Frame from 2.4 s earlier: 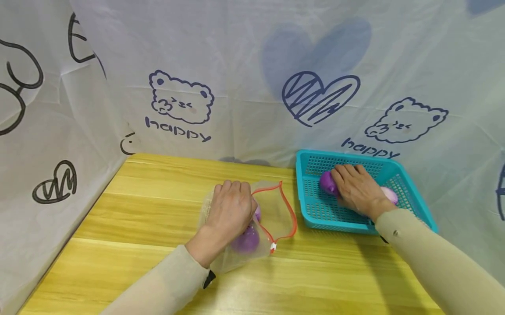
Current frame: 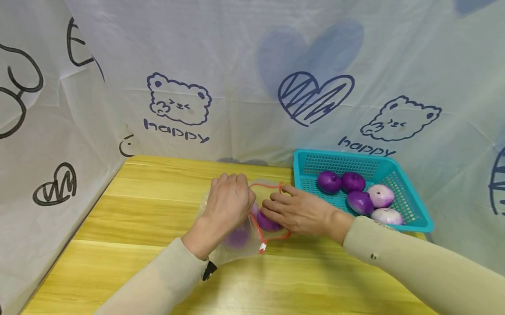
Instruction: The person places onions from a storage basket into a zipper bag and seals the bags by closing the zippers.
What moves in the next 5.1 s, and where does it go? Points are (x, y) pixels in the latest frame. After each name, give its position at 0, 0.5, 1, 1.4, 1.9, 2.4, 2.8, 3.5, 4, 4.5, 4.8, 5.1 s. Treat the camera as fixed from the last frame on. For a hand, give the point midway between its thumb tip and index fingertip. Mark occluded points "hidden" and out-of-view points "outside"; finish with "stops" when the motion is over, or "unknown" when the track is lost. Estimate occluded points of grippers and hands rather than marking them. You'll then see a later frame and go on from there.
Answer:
clear zipper bag with red zip: (243, 226) (244, 224) (249, 214) (246, 212) (252, 219) stops
purple onion: (360, 203) (360, 203) (360, 203) (360, 203) (360, 203) (360, 203) (360, 203) (360, 203) (360, 203) (360, 203) (345, 202) (340, 200)
left hand: (243, 191) (240, 190) (232, 183) (232, 175) (241, 186) (244, 185) (244, 187) (242, 187) stops
right hand: (270, 211) (286, 211) (287, 188) (288, 188) (290, 192) (289, 193) (290, 190) (334, 180) (358, 184) (360, 191) (349, 195) (342, 197)

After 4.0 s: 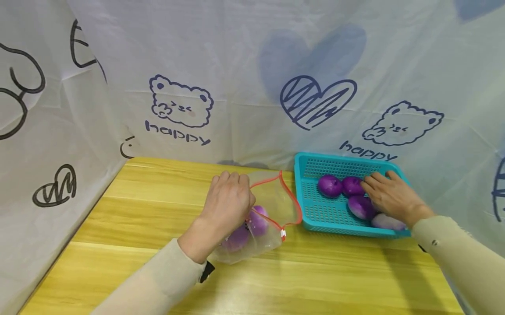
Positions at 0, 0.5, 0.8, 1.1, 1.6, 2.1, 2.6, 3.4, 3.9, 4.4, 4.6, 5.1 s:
clear zipper bag with red zip: (255, 220) (253, 220) (253, 221) (254, 221) (253, 221) (254, 221) (253, 221) (253, 221) (252, 220) (249, 223) (248, 226) (246, 227)
purple onion: (361, 207) (361, 207) (347, 206) (343, 204) (340, 204) (339, 199) (336, 185) (333, 173) (315, 168) (279, 190) (269, 201) (260, 197)
right hand: (360, 189) (361, 196) (350, 199) (343, 201) (336, 201) (335, 198) (334, 186) (330, 175) (315, 170) (281, 190) (270, 198) (260, 194)

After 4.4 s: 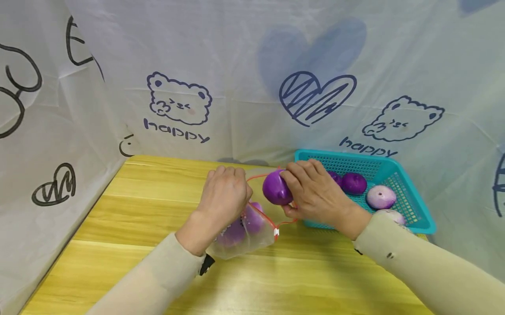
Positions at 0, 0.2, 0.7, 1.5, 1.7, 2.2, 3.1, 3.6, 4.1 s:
purple onion: (278, 187) (267, 197) (258, 193) (249, 192) (250, 194) (252, 196) stops
right hand: (281, 187) (270, 196) (260, 191) (283, 197) (285, 198) (288, 196) (311, 174) (330, 165) (327, 170)

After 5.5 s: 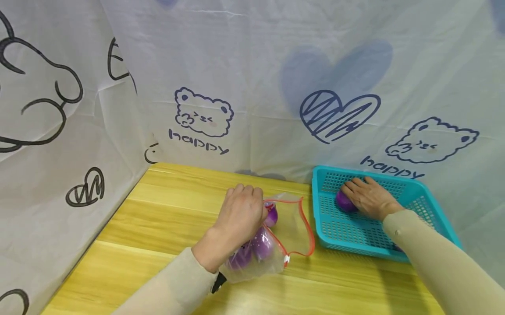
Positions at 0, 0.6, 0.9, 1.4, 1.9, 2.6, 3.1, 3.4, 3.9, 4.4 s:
clear zipper bag with red zip: (267, 239) (267, 239) (266, 237) (265, 236) (264, 235) (261, 233) (256, 239) (254, 236) (256, 230) (262, 230)
purple onion: (346, 200) (349, 191) (349, 186) (346, 179) (340, 176) (311, 191) (280, 213) hidden hidden hidden
left hand: (257, 204) (257, 202) (257, 200) (257, 198) (255, 198) (256, 193) (261, 192) (265, 191) (261, 188) (262, 196)
right hand: (342, 194) (344, 193) (346, 187) (343, 181) (339, 176) (309, 191) (275, 209) (268, 218) (277, 208) (301, 210)

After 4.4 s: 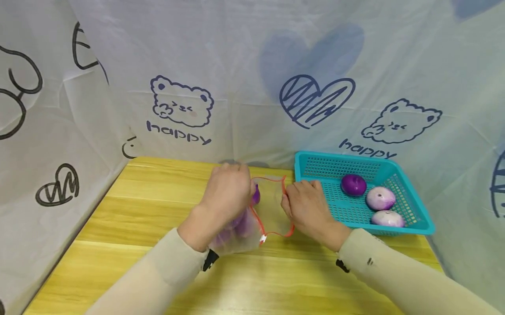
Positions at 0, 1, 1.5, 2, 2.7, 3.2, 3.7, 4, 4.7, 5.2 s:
purple onion: (353, 186) (353, 186) (353, 186) (353, 186) (353, 186) (353, 186) (352, 181) (352, 181) (338, 179) (333, 179)
right hand: (285, 195) (288, 189) (288, 188) (301, 182) (344, 174) (349, 179) (349, 181) (350, 180) (336, 178) (330, 182)

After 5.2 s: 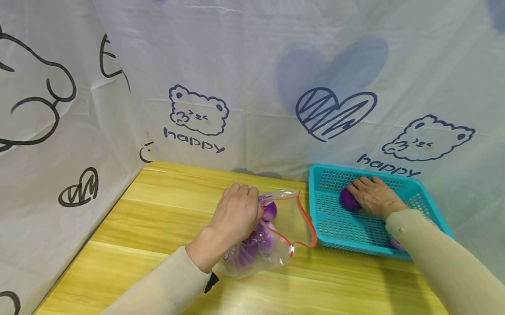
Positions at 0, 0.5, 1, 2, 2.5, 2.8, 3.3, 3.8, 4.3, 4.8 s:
clear zipper bag with red zip: (265, 234) (265, 234) (265, 234) (261, 233) (261, 232) (258, 234) (255, 236) (253, 236) (255, 231) (271, 216)
purple onion: (350, 199) (349, 199) (342, 190) (334, 178) (322, 186) (299, 201) (286, 228) (276, 235) (272, 233) (280, 218)
left hand: (252, 202) (253, 202) (253, 202) (252, 196) (253, 192) (254, 191) (255, 192) (255, 193) (248, 191) (248, 185)
right hand: (346, 197) (344, 198) (337, 189) (331, 177) (317, 186) (296, 198) (277, 224) (272, 228) (300, 220) (306, 196)

